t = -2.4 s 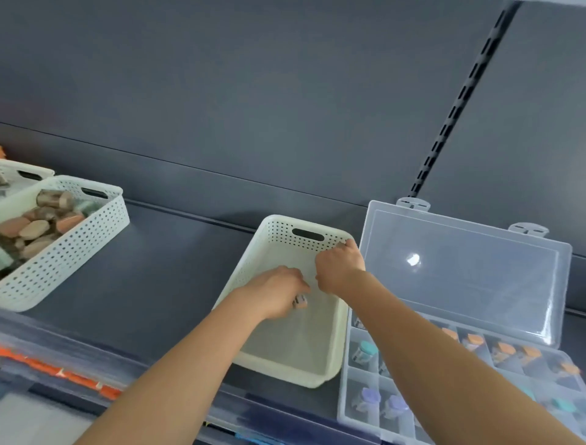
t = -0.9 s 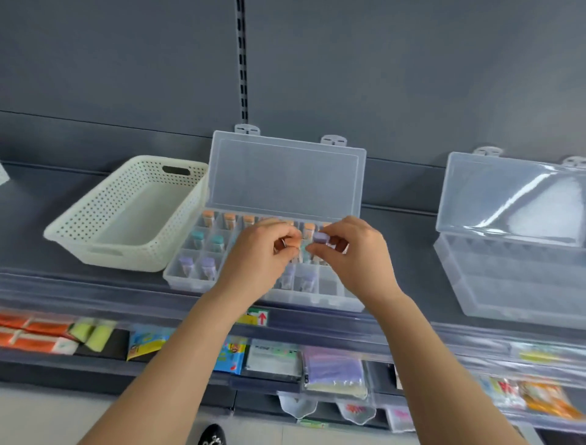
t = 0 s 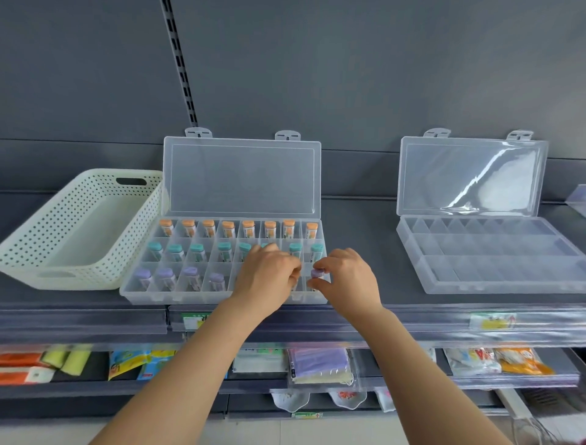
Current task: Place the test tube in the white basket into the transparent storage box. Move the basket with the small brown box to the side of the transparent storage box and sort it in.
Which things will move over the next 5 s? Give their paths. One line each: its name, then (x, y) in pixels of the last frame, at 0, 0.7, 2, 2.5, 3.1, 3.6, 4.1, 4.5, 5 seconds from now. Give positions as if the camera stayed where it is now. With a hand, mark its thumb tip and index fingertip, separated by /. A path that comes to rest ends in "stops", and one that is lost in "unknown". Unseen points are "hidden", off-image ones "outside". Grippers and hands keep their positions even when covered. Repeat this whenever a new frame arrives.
purple-capped test tube: (317, 277) (319, 278) (288, 294) hidden hidden hidden hidden hidden hidden
left hand: (297, 269)/(300, 270) (296, 270)/(298, 263) outside outside outside outside outside outside outside
right hand: (309, 274)/(314, 267) (308, 273)/(314, 267) (11, 299)/(10, 275) outside outside outside outside outside outside

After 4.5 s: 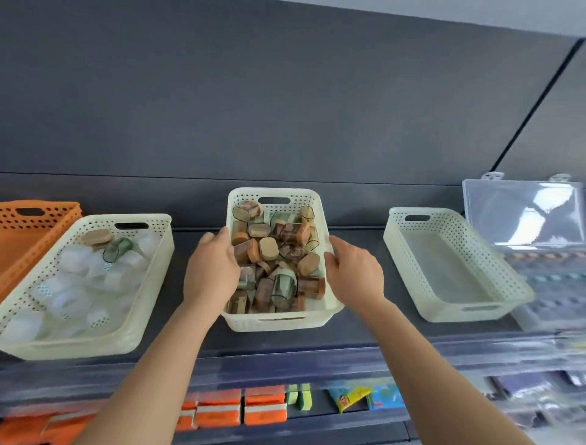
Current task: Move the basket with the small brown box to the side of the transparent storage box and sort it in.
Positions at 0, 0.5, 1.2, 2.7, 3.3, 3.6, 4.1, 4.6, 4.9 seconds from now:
white basket of small brown boxes: (277, 260) (435, 261) outside outside outside outside outside stops
left hand: (226, 243)/(222, 222) (382, 230)/(376, 213) outside outside outside outside outside outside outside
right hand: (331, 250)/(329, 255) (510, 256)/(499, 244) outside outside outside outside outside outside outside

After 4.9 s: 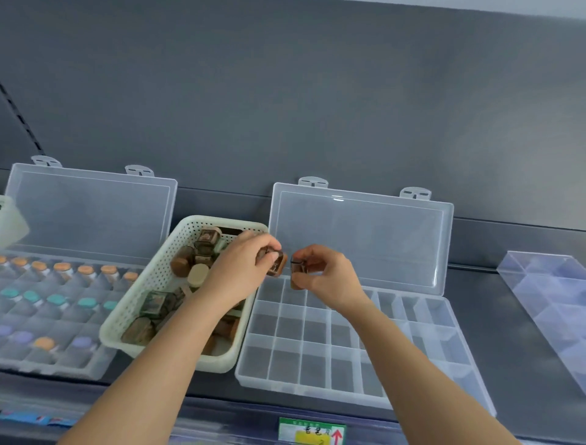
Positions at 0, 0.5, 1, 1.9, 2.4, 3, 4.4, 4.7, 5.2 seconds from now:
small brown box: (272, 261) (274, 277) (273, 288) stops
small brown box: (299, 273) (298, 286) stops
small brown box: hidden hidden hidden hidden hidden (204, 248) (319, 289) (315, 293) (313, 293)
small brown box: hidden hidden hidden hidden hidden (224, 269) (339, 295) stops
left hand: (275, 251)/(281, 245) (278, 285)/(275, 260) (280, 292)/(272, 273) (202, 244)/(217, 243) (181, 260)/(197, 237) (217, 260)/(211, 231) (331, 301)/(326, 271) (328, 298)/(327, 276) (328, 293)/(325, 267)
right hand: (294, 279)/(292, 263) (294, 291)/(291, 269) (289, 291)/(290, 280) (249, 264)/(246, 258) (199, 292)/(226, 283) (214, 250)/(227, 252) (334, 307)/(340, 291) (335, 299)/(338, 285) (328, 293)/(332, 277)

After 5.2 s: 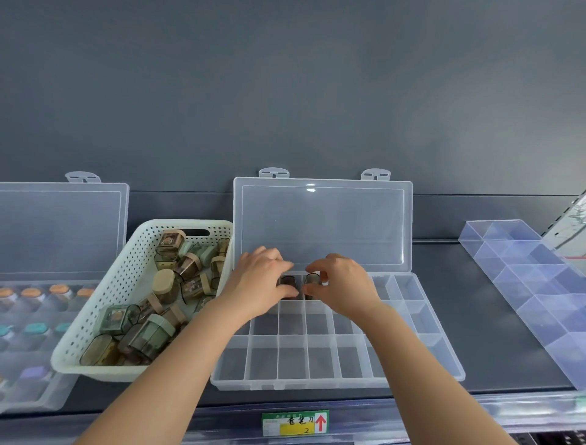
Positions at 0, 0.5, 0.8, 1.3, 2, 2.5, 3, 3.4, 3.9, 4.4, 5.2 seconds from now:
small brown box: hidden hidden hidden (158, 281) (280, 247) (342, 272) (341, 285) stops
small olive-brown box: hidden hidden hidden (188, 274) (311, 255) (370, 279) (364, 287) stops
left hand: (301, 283)/(296, 257) (158, 282)/(152, 291) (131, 301)/(134, 307) (159, 289)/(163, 274) (290, 254)/(283, 224) (356, 282)/(349, 254) (355, 291)/(347, 276) (349, 286)/(347, 262) (216, 277)/(215, 265) (170, 316)/(170, 310) (158, 276)/(141, 263)
right hand: (302, 283)/(304, 267) (198, 281)/(199, 277) (197, 284)/(192, 275) (186, 279)/(189, 262) (301, 263)/(311, 241) (364, 281)/(362, 256) (357, 290)/(358, 276) (360, 282)/(353, 271) (252, 286)/(243, 281) (193, 278)/(195, 283) (173, 271)/(180, 248)

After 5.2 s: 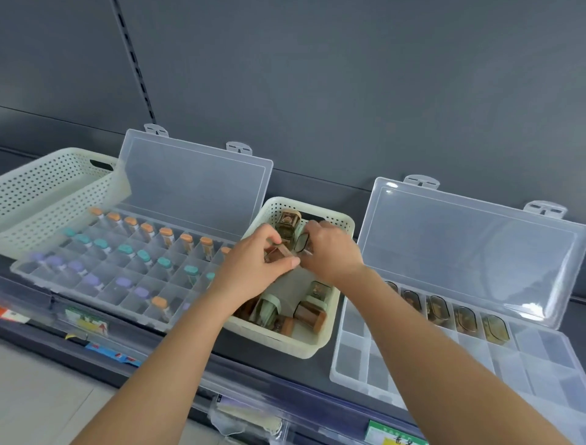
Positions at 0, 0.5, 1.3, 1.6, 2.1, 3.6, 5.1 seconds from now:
small brown box: (278, 253) (362, 256) (540, 318) (550, 328) (534, 340) (528, 339) (528, 339)
small brown box: (303, 243) (407, 256) outside (581, 348) (572, 351) (562, 350) (562, 350)
small green box: hidden hidden hidden hidden hidden (268, 301) (371, 305)
small green box: hidden hidden hidden hidden hidden (299, 312) (406, 319)
left hand: (299, 256)/(284, 239) (369, 263)/(374, 232) (547, 328)/(545, 289) (555, 346)/(550, 312) (547, 349)/(536, 321) (271, 305)/(272, 288) (365, 309)/(367, 272)
right hand: (300, 252)/(308, 232) (391, 264)/(402, 243) (574, 338)/(583, 327) (564, 348)/(560, 330) (561, 350)/(560, 344) (296, 307)/(291, 296) (390, 321)/(400, 289)

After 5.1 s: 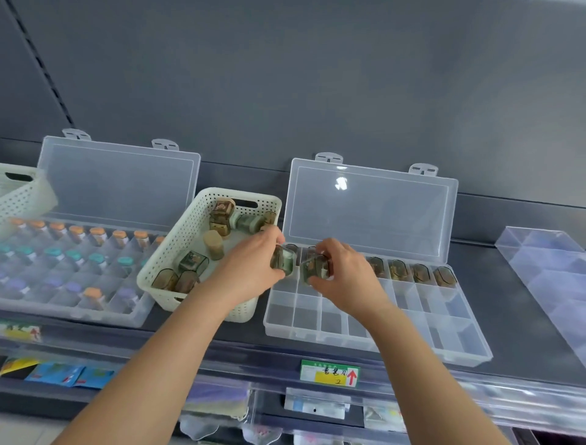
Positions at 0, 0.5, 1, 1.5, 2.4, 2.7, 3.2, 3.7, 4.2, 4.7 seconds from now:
small green box: (285, 259) (287, 271) (287, 276) hidden hidden (283, 280) hidden hidden hidden hidden
small green box: (315, 266) (311, 278) (309, 278) hidden hidden (308, 284) hidden hidden hidden hidden
small brown box: hidden hidden hidden hidden (205, 247) (268, 250) (336, 265) (335, 280) (330, 282) (331, 277)
small brown box: hidden hidden hidden (232, 293) (245, 252) (301, 258) (370, 273) (359, 287) stops
left hand: (286, 267)/(285, 236) (297, 281)/(297, 249) (298, 280)/(294, 262) (206, 281)/(208, 265) (211, 245)/(218, 218) (274, 250)/(280, 220) (344, 273)/(344, 248) (348, 290)/(343, 264) (339, 281)/(332, 258) (184, 272)/(187, 269)
right hand: (308, 274)/(315, 247) (295, 287)/(309, 270) (295, 283)/(306, 267) (225, 276)/(227, 259) (228, 243)/(233, 234) (309, 238)/(299, 239) (361, 282)/(366, 273) (349, 294)/(357, 275) (338, 278)/(342, 264) (226, 268)/(229, 248)

